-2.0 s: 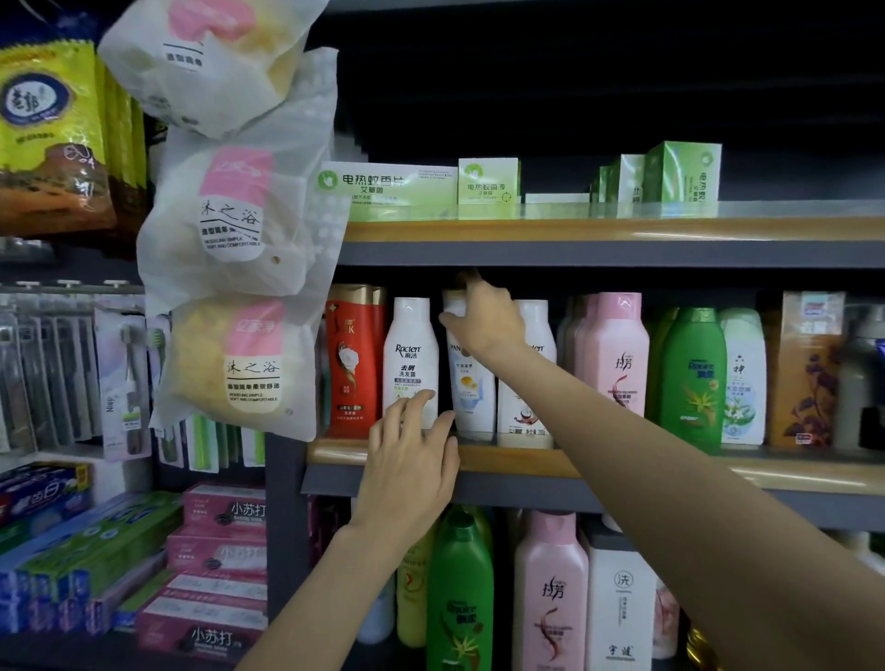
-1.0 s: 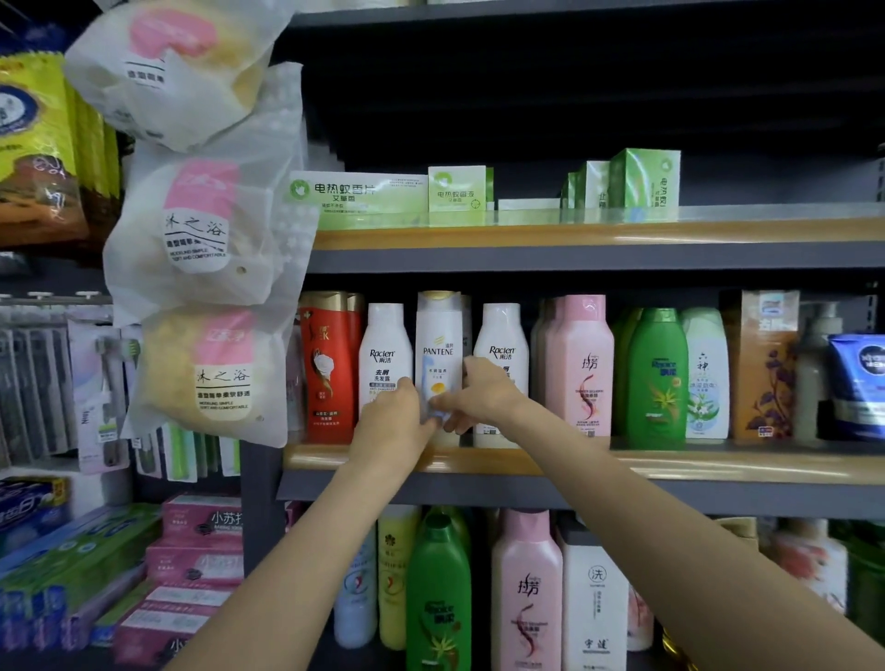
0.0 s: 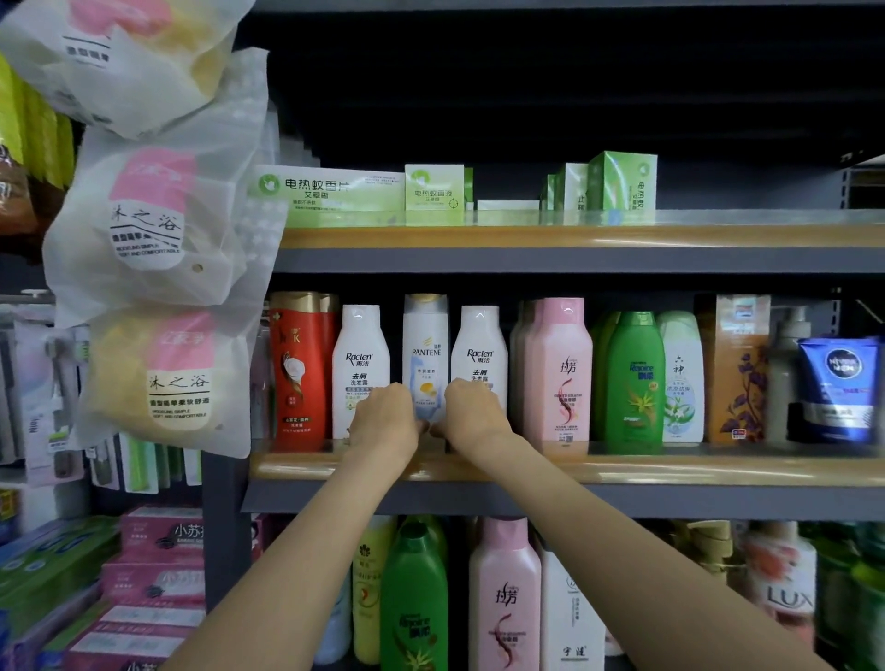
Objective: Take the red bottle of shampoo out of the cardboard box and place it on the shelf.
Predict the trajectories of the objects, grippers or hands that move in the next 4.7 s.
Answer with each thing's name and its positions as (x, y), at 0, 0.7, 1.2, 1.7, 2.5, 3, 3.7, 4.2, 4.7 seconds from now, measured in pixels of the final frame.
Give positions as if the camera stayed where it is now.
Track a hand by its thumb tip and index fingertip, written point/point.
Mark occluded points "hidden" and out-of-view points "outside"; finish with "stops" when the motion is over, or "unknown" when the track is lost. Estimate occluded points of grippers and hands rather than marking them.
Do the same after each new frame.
left hand: (418, 416)/(401, 410) (446, 400)/(449, 386) (457, 401)/(459, 389) (449, 408)/(457, 393) (510, 406)/(501, 393) (547, 417)/(528, 412) (545, 422)/(529, 412) (553, 425)/(531, 406) (547, 423)/(529, 403)
right hand: (439, 418)/(450, 403) (468, 334)/(494, 306) (453, 328)/(490, 306) (470, 328)/(476, 294) (569, 336)/(571, 329) (562, 413)/(582, 419) (576, 423)/(602, 413) (579, 424)/(591, 410) (569, 434)/(577, 425)

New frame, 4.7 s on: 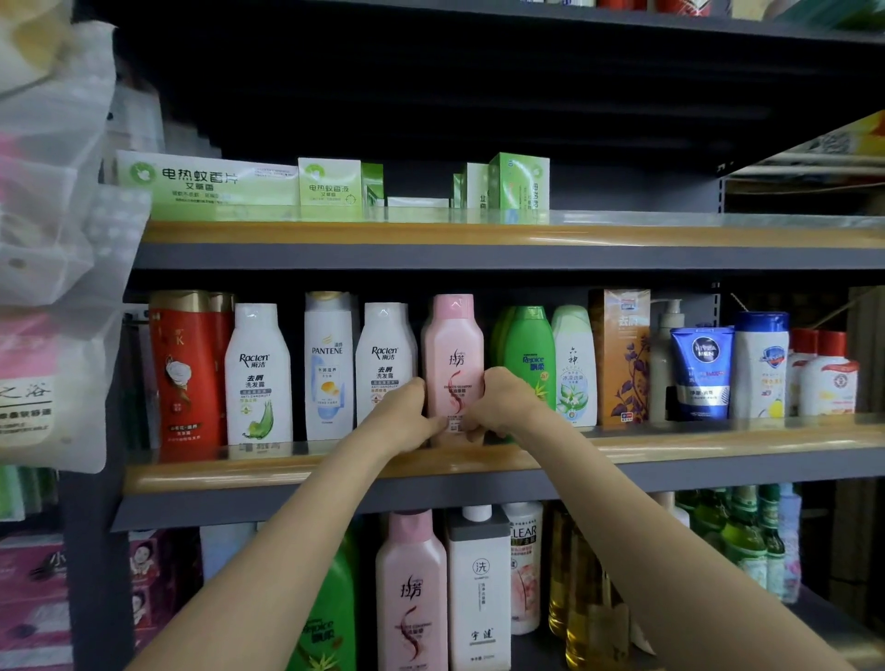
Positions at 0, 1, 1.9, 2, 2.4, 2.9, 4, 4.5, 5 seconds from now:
left hand: (448, 416)/(434, 398) (435, 369)/(437, 360) (510, 409)/(505, 398) (512, 408)/(505, 398) (509, 406)/(498, 396) (505, 388)/(503, 352) (584, 389)/(586, 358) (583, 416)/(588, 387) (588, 408)/(596, 384)
right hand: (468, 426)/(473, 416) (505, 380)/(500, 373) (540, 427)/(534, 409) (539, 427)/(533, 410) (535, 427)/(521, 409) (536, 406)/(534, 399) (575, 340)/(578, 323) (584, 336)/(576, 320) (610, 343)/(611, 339)

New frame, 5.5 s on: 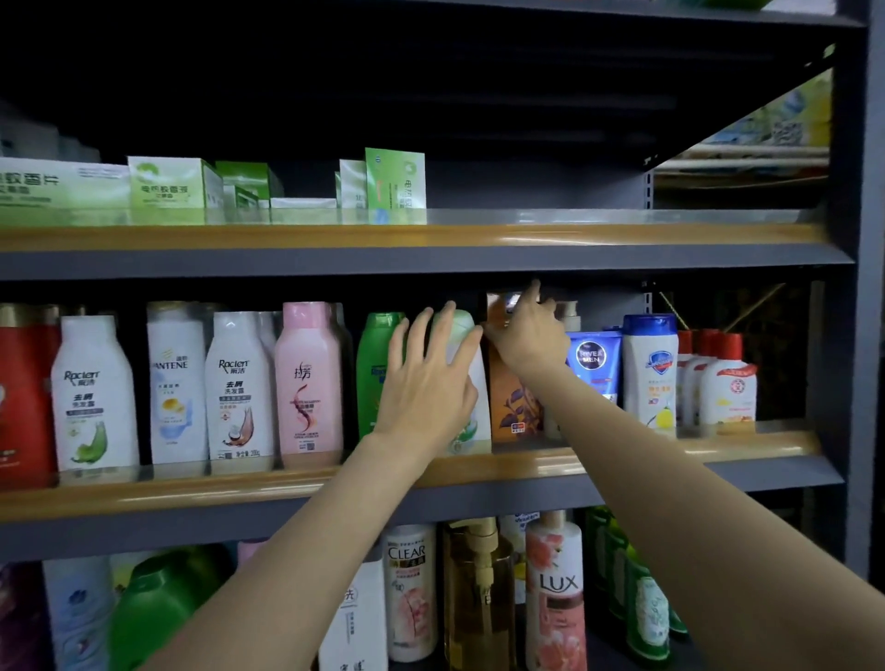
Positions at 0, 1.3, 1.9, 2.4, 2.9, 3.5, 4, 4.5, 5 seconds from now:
bright green Rejoice shampoo bottle: (376, 374) (376, 374) (376, 374) (379, 389) (350, 394) (246, 380) (266, 376) (273, 380) (275, 381)
left hand: (452, 390)/(460, 349) (434, 432)/(443, 367) (351, 450)/(361, 392) (322, 406)/(324, 356) (362, 407)/(353, 379) (240, 372)/(239, 353) (256, 365)/(259, 348) (267, 373)/(268, 359) (272, 375)/(270, 356)
right hand: (486, 316)/(537, 279) (485, 339)/(541, 295) (504, 319)/(543, 295) (341, 346)/(374, 310) (329, 340)/(330, 328) (349, 371)/(398, 310) (338, 371)/(390, 338) (347, 378)/(414, 320) (349, 400)/(412, 378)

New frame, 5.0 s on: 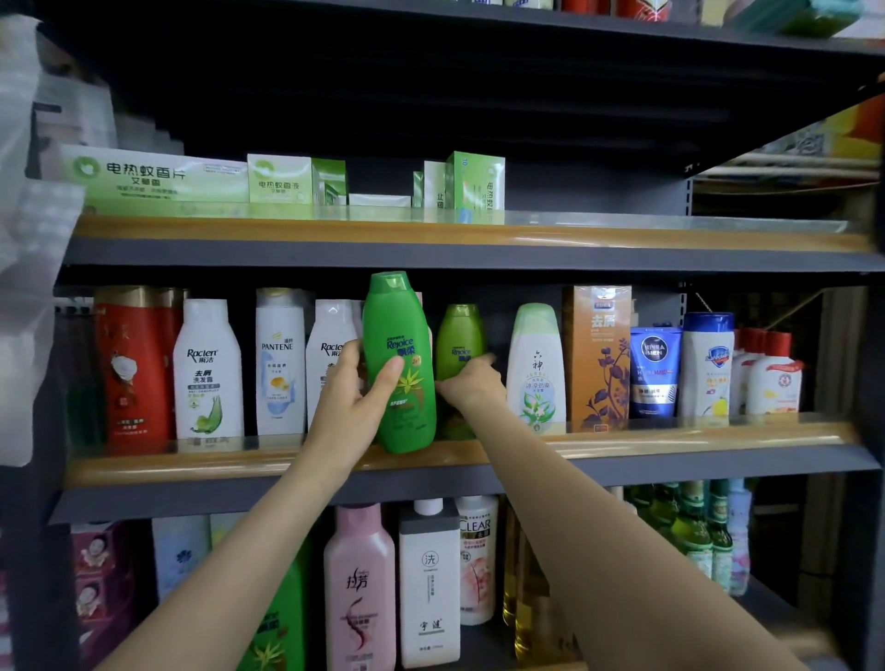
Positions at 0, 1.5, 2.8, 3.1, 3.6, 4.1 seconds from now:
bright green Rejoice shampoo bottle: (398, 362) (394, 366) (466, 369) stops
left hand: (398, 357)/(393, 340) (391, 363)/(388, 346) (454, 376)/(438, 353) (452, 397)/(438, 380) (450, 402)/(441, 397) (435, 404)/(435, 392)
right hand: (430, 384)/(482, 366) (446, 392)/(487, 368) (466, 389)/(487, 382) (463, 409)/(486, 396) (467, 411)/(487, 390) (483, 401)/(491, 386)

